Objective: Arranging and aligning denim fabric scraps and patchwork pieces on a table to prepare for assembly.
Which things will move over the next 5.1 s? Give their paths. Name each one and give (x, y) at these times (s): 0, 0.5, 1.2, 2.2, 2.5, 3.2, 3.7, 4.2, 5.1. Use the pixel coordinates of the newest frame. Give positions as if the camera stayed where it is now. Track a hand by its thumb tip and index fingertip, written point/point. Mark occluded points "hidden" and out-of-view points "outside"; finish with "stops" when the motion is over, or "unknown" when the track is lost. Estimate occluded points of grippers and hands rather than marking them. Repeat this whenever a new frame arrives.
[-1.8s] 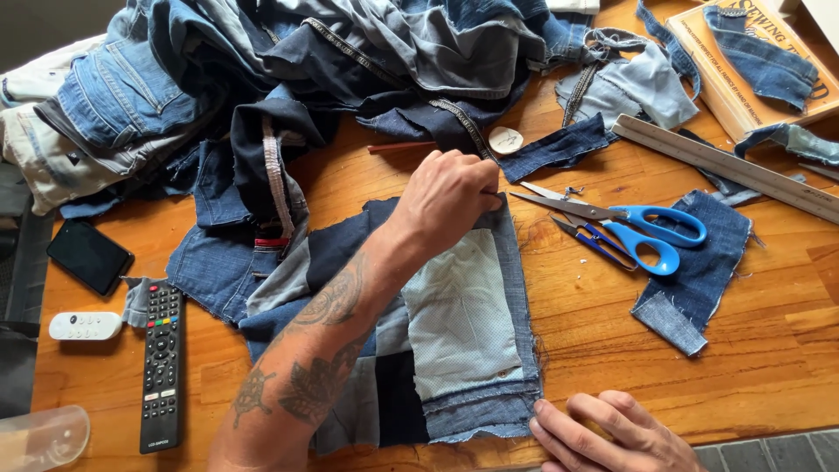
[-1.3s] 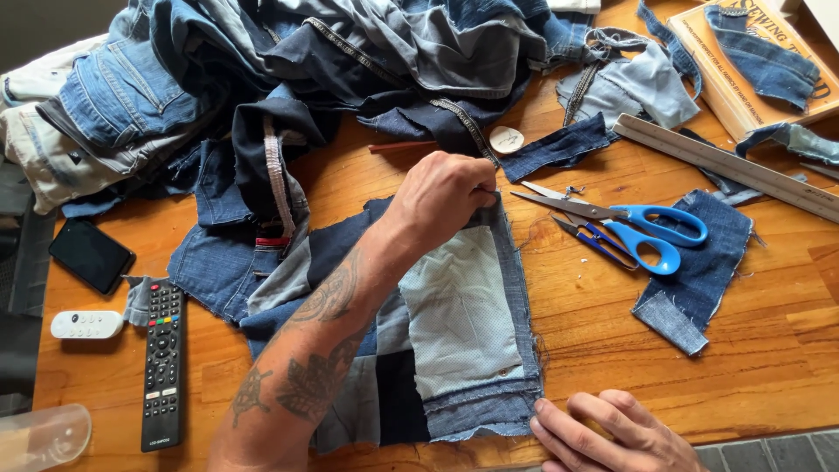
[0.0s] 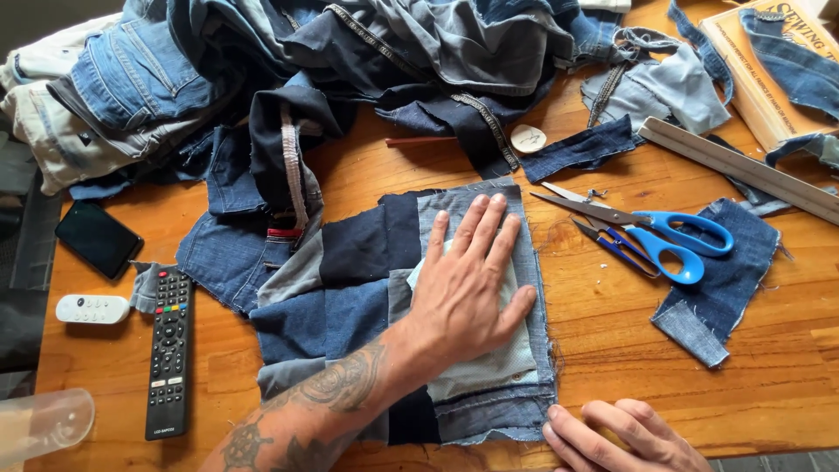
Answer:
left hand: (534, 291)/(516, 216) (529, 252)/(513, 203) (520, 198)/(519, 193) (491, 193)/(500, 205) (497, 185)/(501, 204) (486, 183)/(499, 200) (508, 212)/(513, 172) (516, 240)/(499, 188) (457, 214)/(438, 194)

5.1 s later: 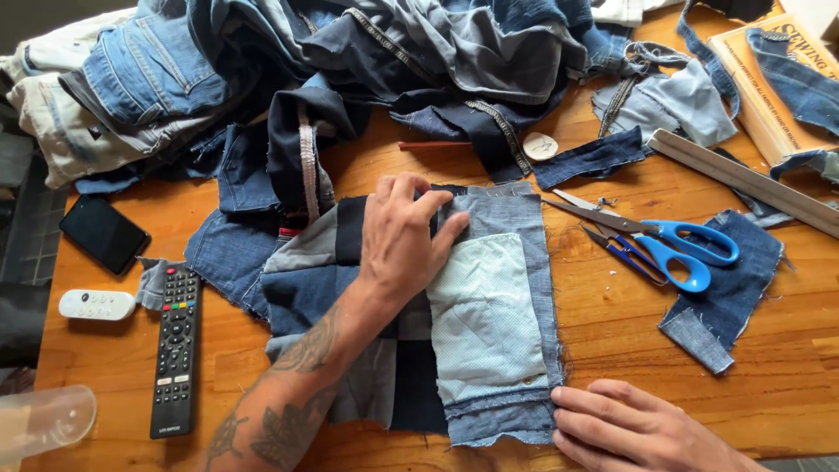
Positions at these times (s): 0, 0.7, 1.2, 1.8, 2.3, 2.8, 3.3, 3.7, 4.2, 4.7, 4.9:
left hand: (466, 217)/(447, 197) (458, 225)/(448, 217) (454, 222)/(445, 208) (455, 223)/(450, 204) (453, 224)/(449, 203) (565, 379)/(550, 275) (566, 400)/(552, 275) (560, 388)/(550, 277) (563, 405)/(548, 277) (570, 445)/(548, 276) (571, 448)/(548, 276)
right hand: (580, 452)/(556, 442) (546, 282)/(524, 198) (556, 276)/(539, 191) (531, 246)/(531, 206) stops

